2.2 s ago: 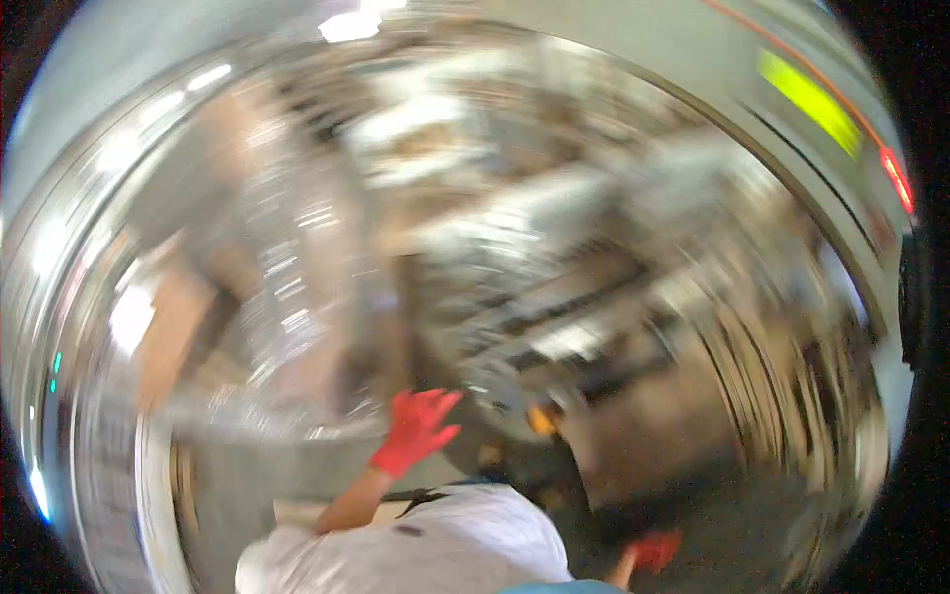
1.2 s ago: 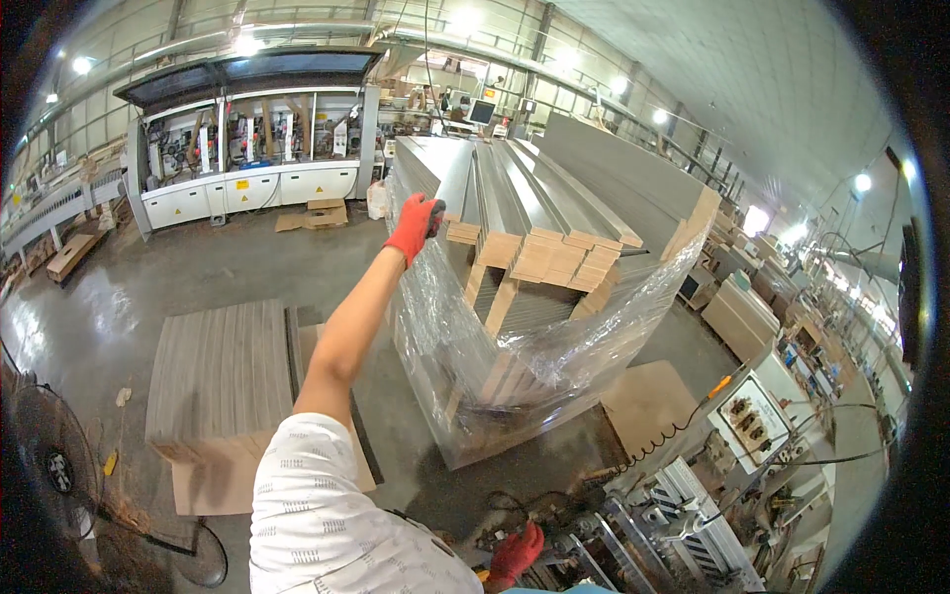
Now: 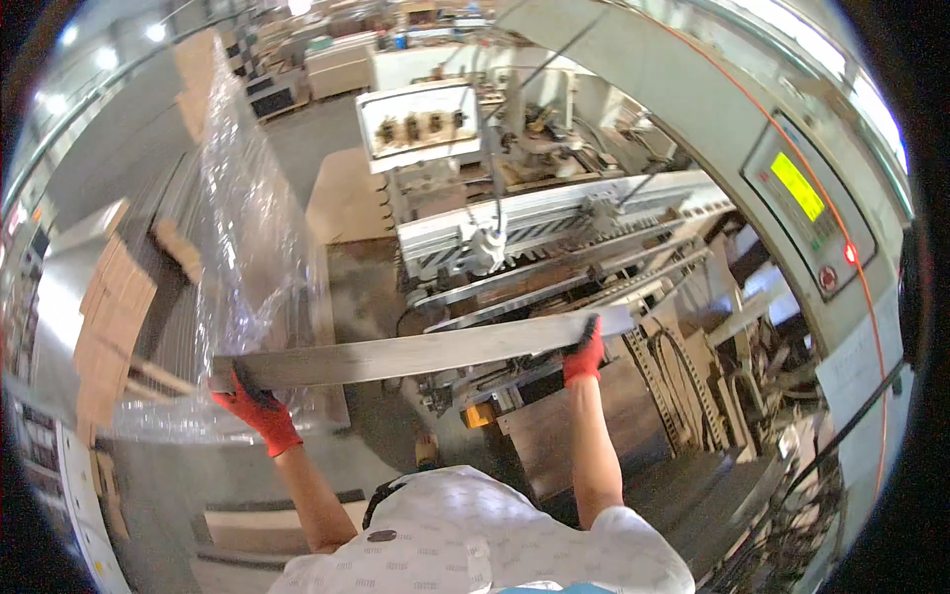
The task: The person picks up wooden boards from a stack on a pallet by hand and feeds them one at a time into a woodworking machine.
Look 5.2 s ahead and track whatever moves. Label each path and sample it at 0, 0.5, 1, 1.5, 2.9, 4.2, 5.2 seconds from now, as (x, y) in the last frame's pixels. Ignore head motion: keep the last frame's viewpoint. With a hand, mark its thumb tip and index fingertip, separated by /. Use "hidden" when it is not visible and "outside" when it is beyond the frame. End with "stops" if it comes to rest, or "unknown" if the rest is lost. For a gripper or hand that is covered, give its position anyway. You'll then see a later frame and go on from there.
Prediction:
long narrow grey wooden board: (425, 353) (433, 299) (448, 293) (441, 296) (453, 291) (576, 344) (654, 534)
left hand: (230, 374)/(213, 367) (276, 357)/(264, 349) (291, 347)/(279, 343) (298, 346)/(283, 342) (321, 342)/(315, 315) (386, 408)/(374, 384) (478, 465)/(494, 432)
right hand: (598, 318)/(583, 312) (501, 276)/(516, 273) (518, 284)/(531, 277) (522, 287)/(530, 275) (500, 319)/(499, 311) (455, 385)/(481, 373) (602, 555)/(622, 555)

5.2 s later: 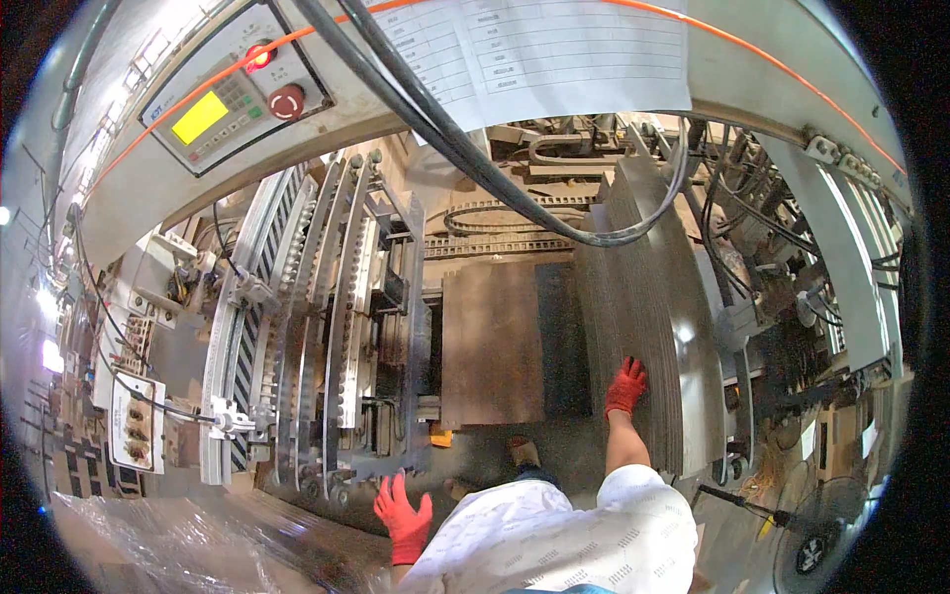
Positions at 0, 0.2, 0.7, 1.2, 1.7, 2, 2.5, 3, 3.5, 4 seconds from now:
long narrow grey wooden board: hidden hidden hidden hidden hidden outside (285, 529) (271, 448) (263, 457) (261, 462)
left hand: (426, 499)/(398, 474) (399, 500)/(365, 487) unknown
right hand: (617, 380)/(629, 359) (605, 352)/(613, 342) (409, 435)/(401, 422) (380, 469)/(360, 460) outside (302, 567)/(295, 573) (324, 342)/(321, 349) (292, 397)/(293, 374) (289, 395)/(284, 380) (293, 389)/(284, 374)

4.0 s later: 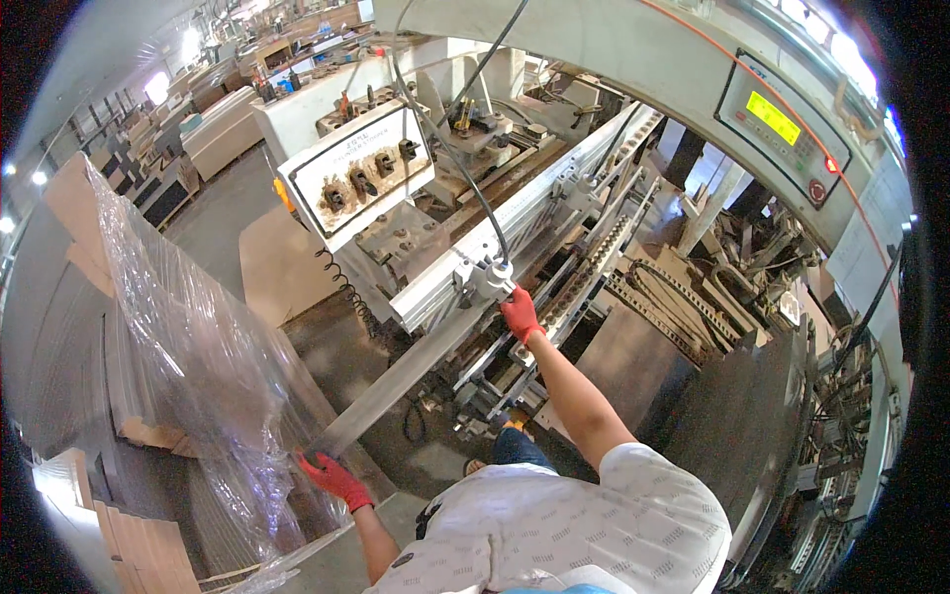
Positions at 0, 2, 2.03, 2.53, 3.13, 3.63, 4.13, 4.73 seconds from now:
long narrow grey wooden board: (442, 340) (444, 338) (445, 336) (496, 348) (708, 400) (724, 445) hidden hidden
left hand: (316, 454)/(298, 451) (360, 427)/(342, 409) (360, 427)/(342, 409) (386, 487)/(364, 469) (576, 471)/(580, 434) (566, 486)/(570, 453) (537, 489)/(526, 462) unknown
right hand: (505, 304)/(507, 286) (496, 360)/(495, 354) (495, 361)/(494, 355) (474, 420)/(479, 408) (684, 409)/(699, 413) (691, 479)/(708, 469) (616, 456)/(619, 438) (499, 378)/(493, 356)

